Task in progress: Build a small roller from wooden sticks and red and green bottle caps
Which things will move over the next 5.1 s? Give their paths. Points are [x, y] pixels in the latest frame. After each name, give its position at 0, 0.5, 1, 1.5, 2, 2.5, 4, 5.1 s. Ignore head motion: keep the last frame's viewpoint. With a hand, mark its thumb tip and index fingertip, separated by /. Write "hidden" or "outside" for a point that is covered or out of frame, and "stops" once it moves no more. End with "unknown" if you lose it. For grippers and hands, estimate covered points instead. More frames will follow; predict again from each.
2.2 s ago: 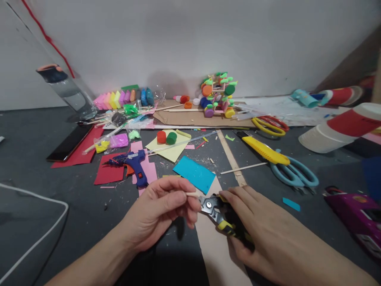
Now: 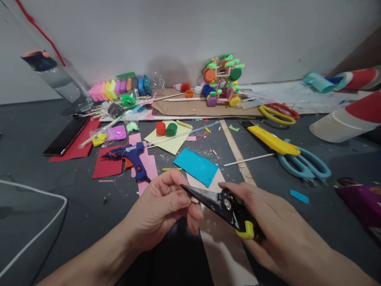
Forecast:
black and yellow snips: [238, 214] [237, 214] [243, 206] [236, 207] [236, 209] [236, 196] [253, 225] [238, 182]
short wooden stick: [192, 199] [190, 196] [193, 191] [190, 195] [188, 190] [185, 186] hidden [154, 176]
long wooden stick: [249, 160] [249, 160] [249, 160] [249, 160] [249, 160] [249, 160] [192, 185] [155, 167]
left hand: [190, 191]/[189, 193] [195, 190]/[189, 188] [198, 192]/[194, 185] [199, 195]/[201, 197] [188, 192]/[199, 195] [185, 185]/[195, 188] [208, 196]/[196, 206] [180, 171]/[173, 174]
right hand: [234, 217]/[221, 188] [231, 217]/[219, 182] [237, 211]/[224, 182] [231, 210]/[221, 179] [231, 216]/[221, 183] [231, 204]/[225, 180] [230, 210]/[227, 190] [232, 196]/[228, 152]

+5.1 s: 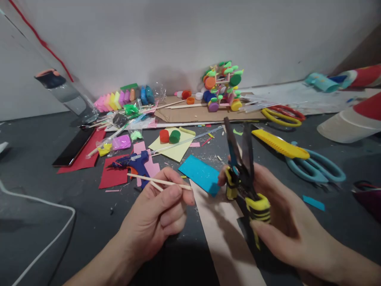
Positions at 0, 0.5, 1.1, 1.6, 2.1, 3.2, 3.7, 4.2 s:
black and yellow snips: [245, 191] [235, 206] [230, 211] [237, 206] [228, 211] [231, 214] [231, 216] [232, 221]
short wooden stick: [160, 189] [163, 194] [166, 197] [165, 200] [162, 197] [160, 197] [164, 199] [165, 205]
long wooden stick: [161, 181] [166, 186] [169, 191] [169, 190] [169, 184] [170, 194] [171, 195] [175, 199]
left hand: [185, 183]/[179, 186] [187, 188]/[179, 193] [190, 196]/[177, 194] [185, 196]/[181, 194] [187, 187]/[183, 186] [182, 189]/[177, 205] [182, 191]/[179, 204] [184, 196]/[182, 216]
right hand: [239, 205]/[232, 160] [230, 216]/[227, 187] [227, 220]/[225, 195] [227, 215]/[228, 201] [225, 223]/[225, 204] [234, 226]/[228, 203] [236, 229]/[229, 208] [234, 226]/[235, 219]

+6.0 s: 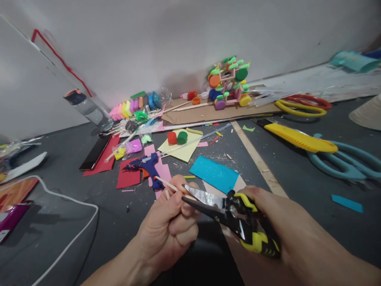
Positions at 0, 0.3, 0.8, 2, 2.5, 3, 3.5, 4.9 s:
short wooden stick: [168, 195] [170, 195] [166, 194] [165, 194] [164, 192] [168, 192] [166, 196] [184, 218]
long wooden stick: [175, 189] [177, 189] [174, 190] [173, 190] [171, 187] [176, 185] [174, 189] [185, 187]
left hand: [188, 189]/[182, 192] [191, 191]/[183, 194] [185, 195]/[181, 194] [185, 197]/[178, 195] [180, 183]/[180, 188] [188, 186]/[183, 184] [186, 186]/[177, 193] [196, 184]/[207, 201]

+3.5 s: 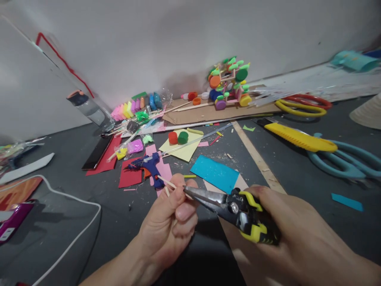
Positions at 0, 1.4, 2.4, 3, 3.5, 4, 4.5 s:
black and yellow snips: [244, 214] hidden [258, 179] stops
short wooden stick: [168, 193] [185, 215] [198, 206] [205, 211] [205, 211] [206, 206] [206, 211]
long wooden stick: [176, 187] [186, 185] [193, 172] [196, 178] [194, 174] [197, 167] [198, 176]
left hand: [188, 184]/[179, 190] [197, 182]/[208, 199] [196, 184]/[210, 191] [216, 194]/[205, 211] [217, 198]/[205, 213] [214, 197]/[220, 207] [214, 199]/[207, 219]

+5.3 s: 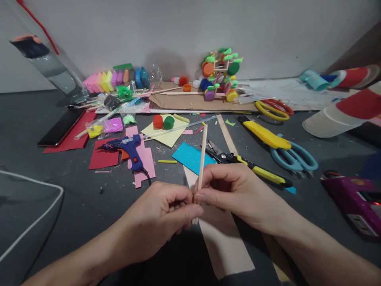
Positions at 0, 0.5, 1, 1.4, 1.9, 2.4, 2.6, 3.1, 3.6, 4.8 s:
short wooden stick: [193, 208] [195, 198] [193, 189] [191, 190] [193, 186] [185, 192] [186, 213] [186, 191] [189, 188] [191, 189]
long wooden stick: [201, 171] [209, 165] [209, 158] [206, 152] [250, 165] [235, 174] [233, 179] [192, 160] [193, 155] [197, 156]
left hand: [202, 207]/[189, 226] [200, 194]/[201, 213] [203, 194]/[206, 210] [202, 191]/[204, 206] [186, 193]/[194, 186] [193, 190]/[197, 195] [200, 204]/[201, 218] [197, 183]/[199, 200] [195, 182]/[199, 198] [200, 189]/[196, 209]
right hand: [188, 194]/[201, 202] [191, 188]/[208, 193] [213, 162]/[215, 163] [242, 195]/[247, 168] [228, 187]/[228, 184] [192, 181]/[203, 198] [192, 196]/[204, 212] [181, 206]/[196, 185] [188, 192]/[196, 191] [187, 196]/[198, 193]

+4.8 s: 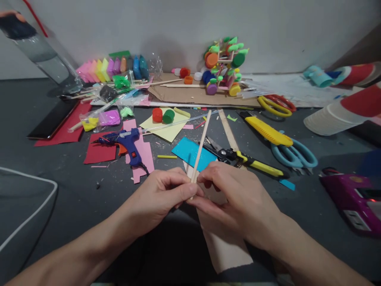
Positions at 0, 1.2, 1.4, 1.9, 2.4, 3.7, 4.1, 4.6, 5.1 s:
black and yellow snips: [236, 159] [239, 164] [256, 164] [256, 207] [261, 212] [259, 214] [254, 214] [260, 187] [221, 177]
short wooden stick: [193, 186] [191, 188] [190, 188] [194, 204] [193, 209] [194, 214] [194, 210] [175, 192] [160, 178]
long wooden stick: [201, 151] [203, 140] [199, 144] [208, 162] [211, 166] [214, 169] [210, 167] [231, 137] [194, 127]
left hand: [203, 185]/[198, 206] [208, 189]/[205, 205] [207, 190]/[203, 205] [206, 205]/[210, 225] [208, 211]/[211, 234] [211, 214]/[210, 242] [211, 211]/[208, 234] [193, 181]/[186, 186] [171, 161]/[161, 183]
right hand: [190, 192]/[200, 190] [251, 176]/[245, 158] [264, 185]/[246, 159] [276, 230]/[234, 188] [277, 237]/[232, 190] [269, 235]/[231, 193] [260, 230]/[226, 201] [262, 206]/[241, 173] [221, 195]/[205, 170]

